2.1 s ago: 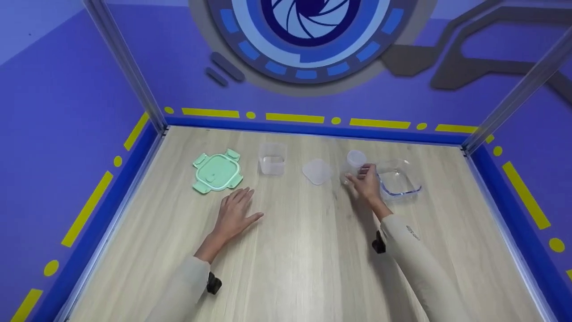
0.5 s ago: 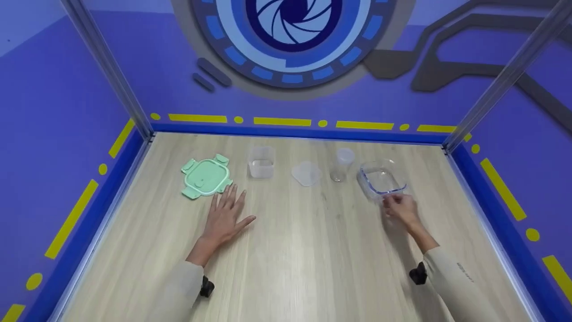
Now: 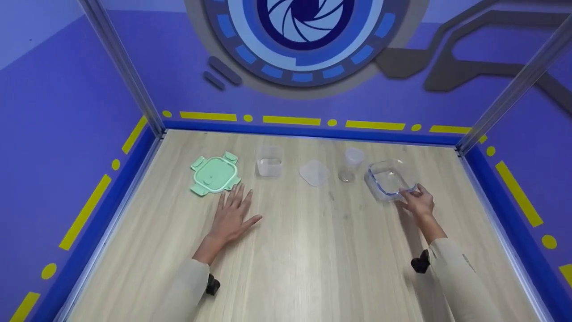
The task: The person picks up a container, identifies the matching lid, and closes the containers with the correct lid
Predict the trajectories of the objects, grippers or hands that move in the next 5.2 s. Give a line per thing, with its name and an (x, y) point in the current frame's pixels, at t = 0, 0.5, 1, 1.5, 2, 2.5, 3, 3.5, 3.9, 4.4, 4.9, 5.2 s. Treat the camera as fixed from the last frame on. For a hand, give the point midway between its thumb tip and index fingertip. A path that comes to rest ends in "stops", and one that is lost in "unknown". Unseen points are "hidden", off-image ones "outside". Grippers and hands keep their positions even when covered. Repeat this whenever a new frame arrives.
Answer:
square glass container: (391, 180) (387, 187) (377, 205) (351, 209) (332, 210) (322, 210) stops
right hand: (412, 190) (411, 194) (399, 201) (371, 206) (352, 205) (342, 206) stops

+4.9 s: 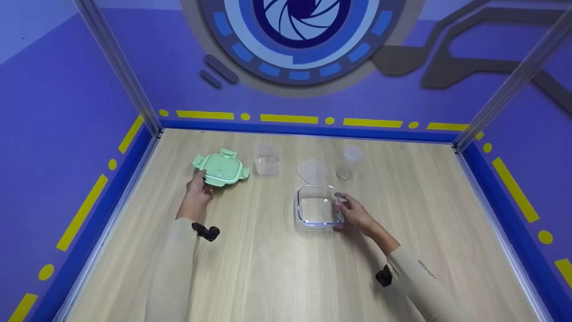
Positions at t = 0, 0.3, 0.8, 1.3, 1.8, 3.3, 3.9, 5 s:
green lid with latches: (222, 168) (218, 171) (215, 163) (230, 143) (282, 151) (322, 198) (320, 205) (318, 204)
left hand: (211, 175) (208, 178) (208, 168) (226, 157) (271, 166) (308, 211) (307, 221) (308, 204)

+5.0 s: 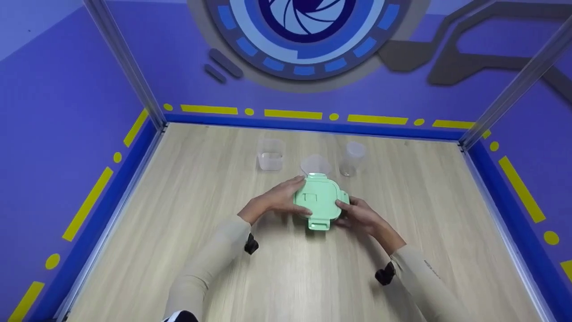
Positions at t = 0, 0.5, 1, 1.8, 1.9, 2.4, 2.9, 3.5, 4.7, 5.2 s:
left hand: (311, 199) (323, 205) unknown

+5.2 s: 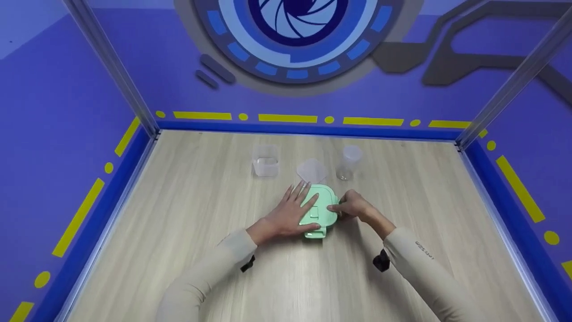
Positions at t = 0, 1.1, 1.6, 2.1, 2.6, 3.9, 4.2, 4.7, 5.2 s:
right hand: (335, 214) (334, 204) (333, 202) (330, 198) (335, 203) (331, 200) (336, 212) (329, 214) (329, 213)

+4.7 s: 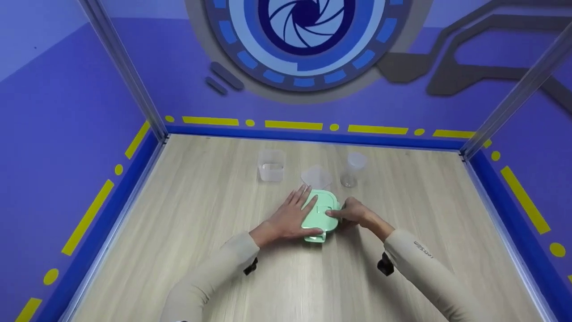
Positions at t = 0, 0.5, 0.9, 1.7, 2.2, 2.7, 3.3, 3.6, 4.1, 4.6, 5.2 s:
right hand: (333, 219) (333, 219) (333, 218) (331, 218) (336, 215) (334, 211) (336, 213) (334, 213) (335, 206) (344, 209) (339, 219)

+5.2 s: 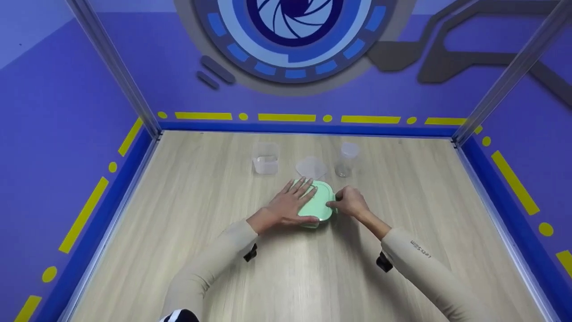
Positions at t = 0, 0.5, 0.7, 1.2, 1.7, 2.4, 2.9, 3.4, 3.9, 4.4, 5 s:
square glass container: (314, 207) (313, 206) (313, 206) (313, 205) (311, 205) (310, 206) (309, 206) (312, 206) (323, 212) (361, 206) (385, 186)
green lid with latches: (314, 201) (313, 201) (313, 201) (313, 200) (311, 200) (310, 200) (309, 200) (312, 201) (324, 206) (363, 201) (387, 180)
right hand: (334, 208) (331, 208) (330, 208) (330, 205) (329, 207) (327, 207) (332, 201) (329, 202) (344, 202) (383, 199) (410, 185)

